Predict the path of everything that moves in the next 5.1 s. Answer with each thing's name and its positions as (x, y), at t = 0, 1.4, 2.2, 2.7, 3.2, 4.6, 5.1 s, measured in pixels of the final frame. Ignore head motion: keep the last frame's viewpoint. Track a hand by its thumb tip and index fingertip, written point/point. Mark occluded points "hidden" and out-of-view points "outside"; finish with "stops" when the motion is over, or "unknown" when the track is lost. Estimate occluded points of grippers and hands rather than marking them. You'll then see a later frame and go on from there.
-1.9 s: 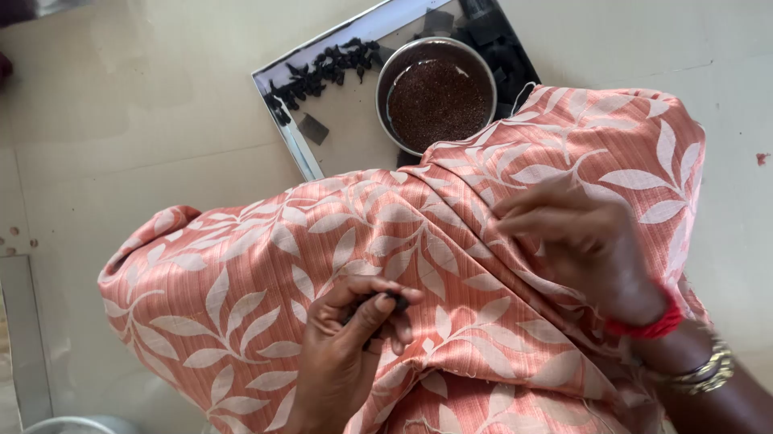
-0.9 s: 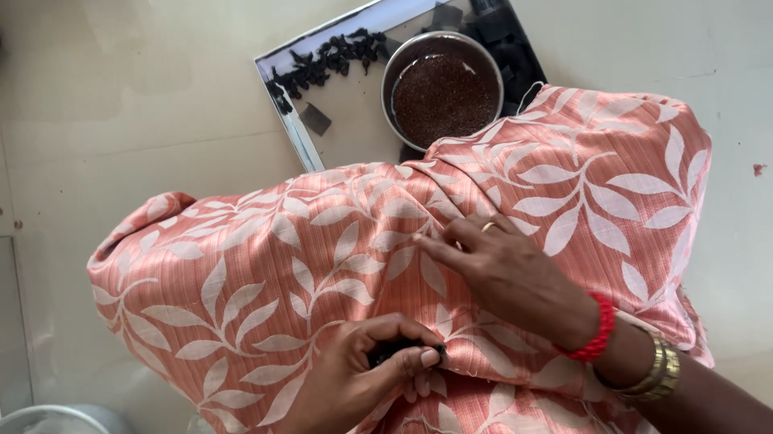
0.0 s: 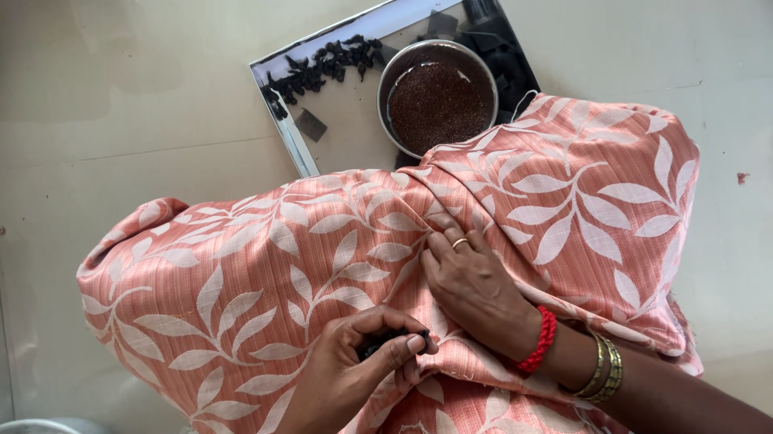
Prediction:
string of black fabric buds: (389, 344) (338, 316) (327, 320) (323, 320) (330, 321) (294, 287) (349, 284)
left hand: (412, 340)/(423, 339) (363, 315)/(375, 311) (353, 316)/(366, 312) (349, 317)/(361, 310) (355, 320)/(369, 313) (317, 287)/(334, 281) (377, 283)/(393, 276)
right hand: (437, 269)/(441, 259) (460, 295)/(427, 237) (434, 224)/(449, 218) (425, 299)/(397, 288) (399, 310)/(402, 301) (617, 246)/(583, 239) (412, 322)/(371, 262)

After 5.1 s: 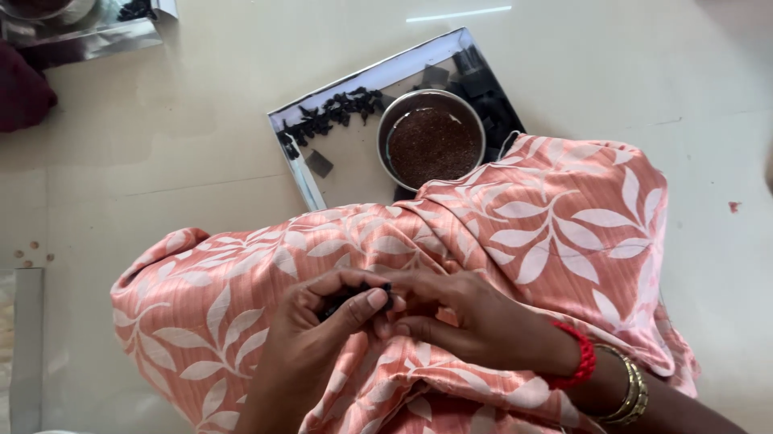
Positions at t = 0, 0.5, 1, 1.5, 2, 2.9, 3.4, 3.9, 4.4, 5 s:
string of black fabric buds: (350, 299) (362, 298) (352, 300) (350, 300) (360, 291) (307, 254) (344, 267) (357, 281) (364, 281) (355, 284)
left hand: (375, 297)/(390, 291) (387, 294)/(394, 287) (371, 298)/(383, 287) (389, 304)/(378, 297) (391, 287)/(388, 290) (324, 245)/(333, 239) (366, 262)/(372, 252) (381, 269)/(392, 264) (390, 274)/(397, 260) (377, 278)/(380, 270)
right hand: (406, 333)/(369, 278) (400, 292)/(375, 246) (415, 318)/(381, 304) (570, 233)/(552, 237) (480, 151)/(463, 134) (341, 164)/(335, 163) (388, 261)/(383, 254) (401, 280)/(392, 268) (412, 275)/(414, 264) (403, 287)/(390, 240)

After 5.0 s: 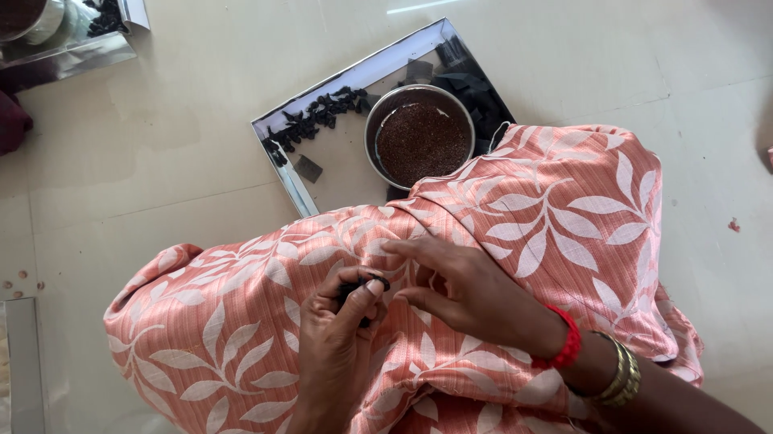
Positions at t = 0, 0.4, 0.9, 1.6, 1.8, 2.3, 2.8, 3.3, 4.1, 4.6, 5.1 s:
string of black fabric buds: (353, 293) (356, 297) (350, 303) (379, 300) (376, 295) (364, 293) (367, 295) (374, 297) (380, 301) (369, 311) (376, 319)
left hand: (375, 286)/(378, 277) (379, 295)/(382, 286) (378, 295)/(382, 284) (395, 303)/(399, 292) (392, 297)/(393, 290) (390, 284)/(393, 275) (390, 294)/(390, 289) (397, 298)/(404, 289) (403, 294)/(408, 291) (370, 290)/(384, 275) (385, 308)/(397, 299)
right hand: (402, 294)/(385, 246) (398, 290)/(377, 254) (412, 282)/(401, 292) (400, 287)/(401, 284) (419, 257)/(404, 248) (414, 331)/(409, 335) (428, 259)/(412, 254) (414, 320)/(402, 317) (426, 257)/(399, 220) (420, 304)/(384, 306) (555, 210)/(542, 207)

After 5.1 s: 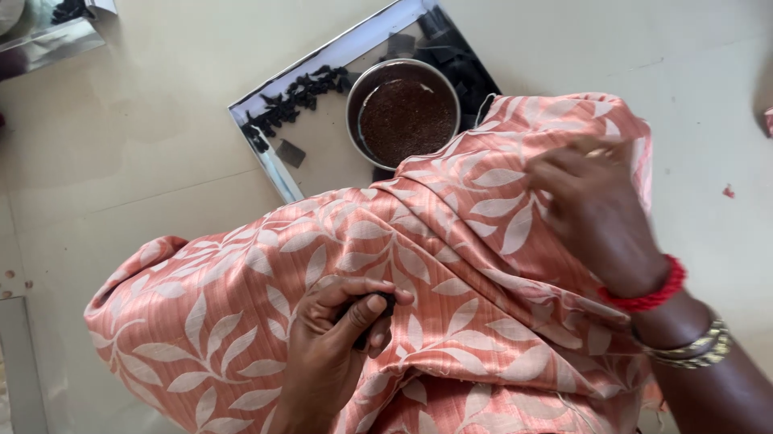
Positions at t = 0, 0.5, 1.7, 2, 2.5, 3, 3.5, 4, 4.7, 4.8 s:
string of black fabric buds: (366, 311) (354, 306) (360, 319) (336, 313) (342, 324) (351, 325) (331, 316) (377, 356) (337, 341) (333, 330)
left hand: (375, 299)/(388, 289) (379, 296)/(385, 287) (391, 312)/(406, 306) (367, 304)/(370, 295) (356, 296)/(368, 288) (356, 314)/(358, 303) (363, 303)/(362, 299) (405, 360)/(405, 353) (339, 300)/(356, 296) (321, 291)/(355, 289)
right hand: (551, 192)/(537, 190) (470, 287)/(434, 269) (498, 236)/(463, 207) (444, 354)/(427, 349) (394, 317)/(346, 290) (532, 233)/(502, 234) (545, 232)/(528, 244) (392, 309)/(386, 302) (402, 174)/(396, 160) (389, 220)/(367, 191)

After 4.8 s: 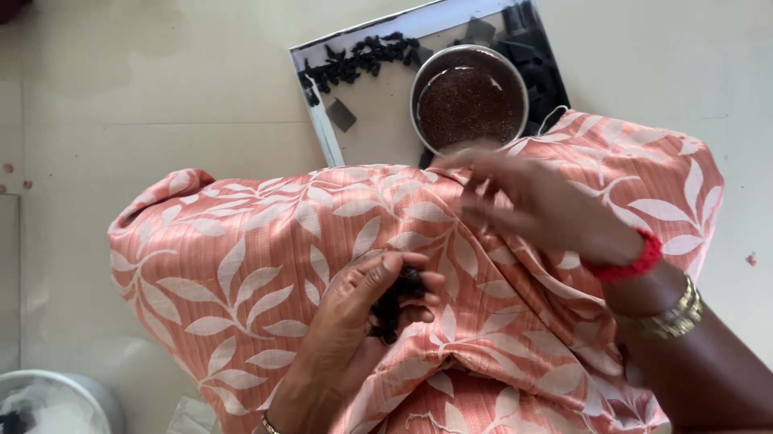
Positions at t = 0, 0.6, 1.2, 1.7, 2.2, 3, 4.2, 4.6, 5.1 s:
string of black fabric buds: (394, 301) (400, 312) (412, 329) (393, 300) (358, 312) (365, 267) (371, 259) (371, 267) (368, 275)
small black fabric bud: hidden hidden hidden hidden hidden hidden (396, 225) (398, 238) (400, 251)
left hand: (391, 258)/(420, 263) (370, 258)/(436, 275) (405, 290)/(433, 301) (410, 296)/(418, 283) (388, 291)/(394, 287) (394, 246)/(398, 250) (390, 236)/(399, 229) (393, 242)/(394, 241) (390, 250)/(393, 253)
right hand: (463, 201)/(446, 166) (459, 293)/(443, 284) (459, 294)/(452, 284) (447, 300)/(431, 285) (575, 298)/(543, 277) (368, 74)/(383, 68) (410, 248)/(403, 230) (412, 265)/(397, 220) (404, 288)/(377, 233)

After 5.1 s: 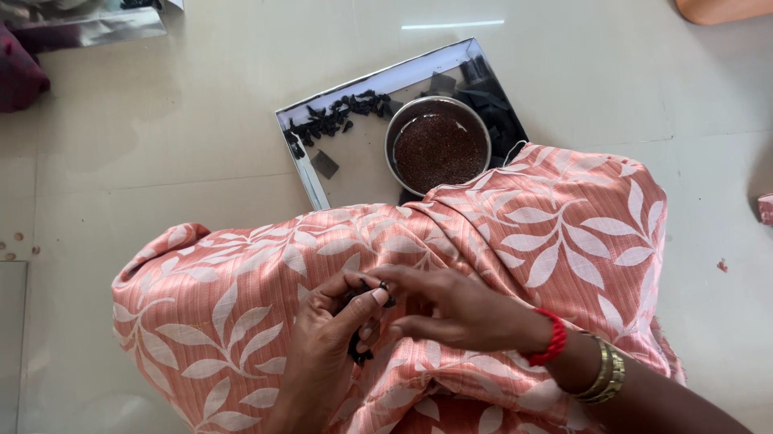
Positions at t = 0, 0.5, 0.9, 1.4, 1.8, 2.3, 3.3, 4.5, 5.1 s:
string of black fabric buds: (359, 318) (362, 316) (349, 329) (365, 300) (373, 315) (375, 301) (395, 331) (392, 329) (403, 322)
small black fabric bud: (386, 294) (394, 301) (382, 316) (397, 286) (407, 297) (407, 280) (430, 319) (414, 297) (431, 300)
left hand: (378, 293)/(381, 296) (386, 303)/(388, 302) (371, 313)/(374, 306) (387, 293)/(390, 287) (401, 301)/(398, 299) (401, 289)/(398, 283) (420, 316)/(419, 315) (399, 299)/(408, 289) (422, 300)/(430, 296)
right hand: (393, 329)/(366, 277) (440, 288)/(412, 259) (416, 308)/(401, 309) (407, 348)/(393, 345) (433, 281)/(414, 272) (454, 329)/(436, 328) (442, 273)/(422, 263) (451, 292)/(424, 298) (463, 313)/(426, 264)

